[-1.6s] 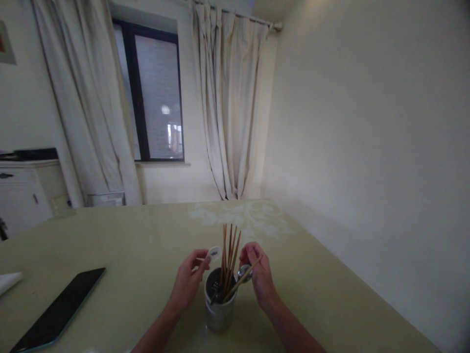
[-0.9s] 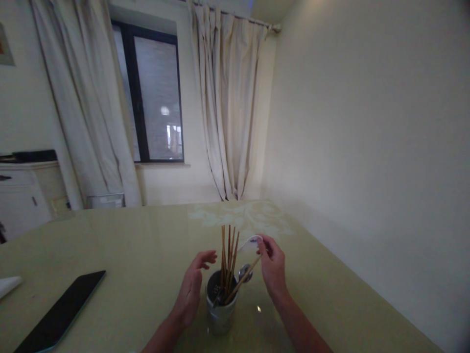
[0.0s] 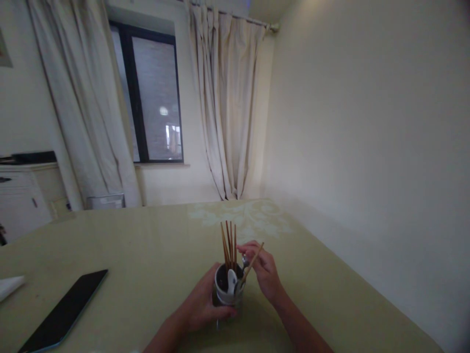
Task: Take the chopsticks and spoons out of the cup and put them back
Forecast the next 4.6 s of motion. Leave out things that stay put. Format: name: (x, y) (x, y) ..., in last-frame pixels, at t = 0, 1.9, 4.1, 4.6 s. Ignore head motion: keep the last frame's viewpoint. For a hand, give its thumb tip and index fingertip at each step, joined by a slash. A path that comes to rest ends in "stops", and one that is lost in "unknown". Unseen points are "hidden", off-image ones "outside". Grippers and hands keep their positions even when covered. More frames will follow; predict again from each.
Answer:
gray utensil cup: (228, 293) (275, 240) stops
white ceramic spoon: (232, 281) (276, 230) stops
shiny metal spoon: (245, 265) (291, 230) stops
left hand: (236, 313)/(236, 270) (220, 278)/(223, 262) (221, 304)/(232, 297) (224, 298)/(225, 301)
right hand: (248, 250)/(237, 248) (266, 236)/(280, 230) (192, 317)/(200, 291) (195, 320)/(196, 291)

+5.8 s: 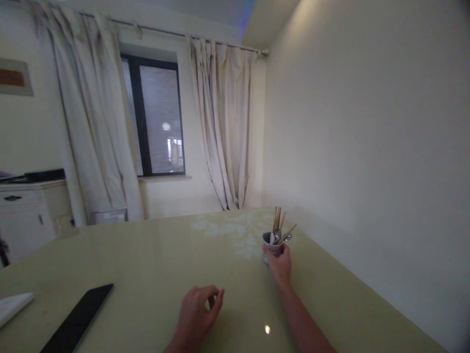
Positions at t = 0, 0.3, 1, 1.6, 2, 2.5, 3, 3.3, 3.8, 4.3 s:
gray utensil cup: (264, 254) (236, 265) (209, 305) (207, 308) (212, 310) stops
white ceramic spoon: (263, 243) (234, 253) (208, 292) (208, 292) (216, 297) stops
shiny metal spoon: (277, 240) (249, 242) (226, 265) (228, 266) (226, 266) (225, 264) (221, 265) (231, 265) (229, 267) (230, 270)
shiny metal spoon: (269, 239) (241, 245) (216, 275) (217, 277) (214, 280) (214, 280) (214, 280) (214, 280) (218, 275) (218, 282)
left hand: (223, 290)/(220, 304) (211, 272)/(212, 267) (209, 268)/(211, 264) (209, 269)/(212, 265) (211, 271)/(214, 264) (214, 274)/(218, 267) (217, 277)/(220, 271) (215, 275)/(218, 270) (215, 274)/(219, 269) (201, 248)/(206, 249)

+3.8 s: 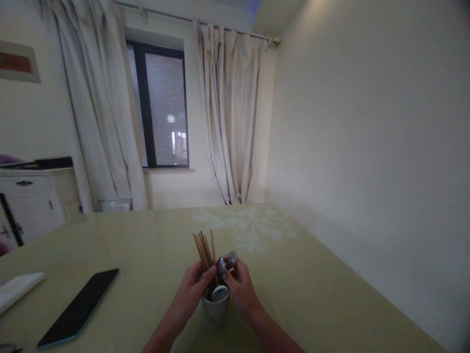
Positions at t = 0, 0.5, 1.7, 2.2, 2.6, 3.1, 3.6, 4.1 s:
white ceramic spoon: (220, 293) (220, 293) (220, 293) (220, 293) (220, 293) (220, 293) (231, 295) (233, 298)
shiny metal spoon: (231, 260) (233, 263) (232, 262) (232, 262) (232, 258) (233, 253) (260, 243) (237, 255)
left hand: (218, 266)/(222, 262) (205, 240)/(210, 242) (194, 273)/(188, 260) (190, 272)/(175, 262) (188, 263)/(182, 258) (210, 259)/(218, 259) (211, 260)/(221, 260) (215, 262)/(219, 266)

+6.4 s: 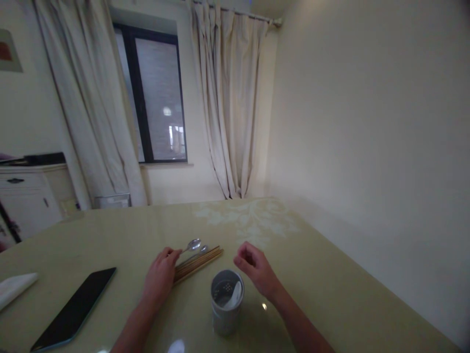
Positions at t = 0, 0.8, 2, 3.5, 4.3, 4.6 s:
white ceramic spoon: (235, 295) (232, 298) (205, 251) (176, 258) stops
shiny metal spoon: (187, 248) (191, 252) (181, 263) stops
wooden chopstick: hidden hidden hidden (211, 268) (258, 234) (248, 251)
left hand: (176, 257)/(184, 252) (190, 252)/(197, 250) (192, 262)/(203, 255) (197, 272)/(201, 275) (199, 264)/(203, 265) (194, 268)/(197, 268)
right hand: (232, 260)/(236, 263) (228, 298)/(236, 293) (233, 252)/(231, 251) (234, 249)/(233, 257) (266, 230)/(263, 231) (260, 236)/(256, 236)

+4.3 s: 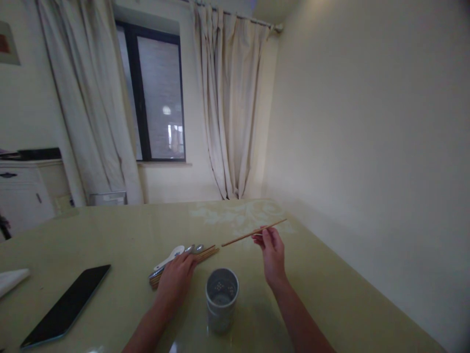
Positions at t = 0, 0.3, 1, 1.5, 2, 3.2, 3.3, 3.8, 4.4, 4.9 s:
wooden chopstick: (253, 233) (243, 250) (227, 264) (222, 263) stops
wooden chopstick: hidden hidden (207, 254) (211, 246) (234, 244) (223, 263) stops
wooden chopstick: hidden hidden hidden hidden hidden (204, 254) (210, 250) (235, 246) (253, 242) (232, 256)
left hand: (195, 262)/(198, 263) (189, 267)/(192, 266) (200, 261)/(205, 262) (205, 256)/(210, 251) (204, 257)/(210, 255) (202, 258)/(205, 259) (205, 256)/(209, 255) (206, 256)/(212, 258) (187, 263)/(189, 264) (190, 265)/(190, 269)
right hand: (261, 229)/(259, 231) (255, 235)/(251, 236) (227, 255)/(229, 261) (231, 248)/(224, 260) (240, 239)/(238, 242) (228, 251)/(224, 264) (228, 249)/(225, 264) (238, 240)/(236, 243) (262, 231)/(259, 230) (232, 249)/(229, 248)

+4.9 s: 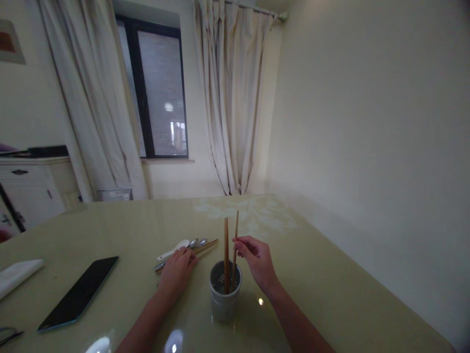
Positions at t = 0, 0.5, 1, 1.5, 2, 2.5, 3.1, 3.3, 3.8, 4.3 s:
wooden chopstick: (236, 249) (228, 255) (228, 255) (228, 255) (228, 255) (228, 255) (228, 255) (228, 255) (228, 255) hidden
wooden chopstick: (192, 257) (223, 252) (267, 230) (234, 254) (211, 259) (211, 259) (211, 259) (211, 259) (213, 254) hidden
wooden chopstick: hidden hidden (197, 258) (208, 256) (254, 236) (236, 250) (238, 256) (238, 256) (238, 256) (233, 251)
wooden chopstick: hidden hidden (190, 252) (190, 252) (195, 251) (189, 261) (224, 248) (239, 237) (249, 241) (235, 250)
left hand: (194, 258)/(194, 262) (217, 256)/(221, 255) (193, 258)/(194, 259) (212, 252)/(214, 253) (199, 252)/(204, 250) (190, 257)/(193, 259) (224, 259)/(227, 255) (213, 251)/(218, 248) (211, 249)/(221, 242) (227, 257)/(229, 248)
right hand: (236, 243)/(232, 242) (226, 248)/(225, 255) (278, 222)/(274, 220) (235, 239)/(231, 246) (259, 226)/(254, 226) (238, 242)/(236, 236) (230, 242)/(230, 246) (253, 229)/(251, 231) (260, 228)/(256, 225) (230, 249)/(238, 244)

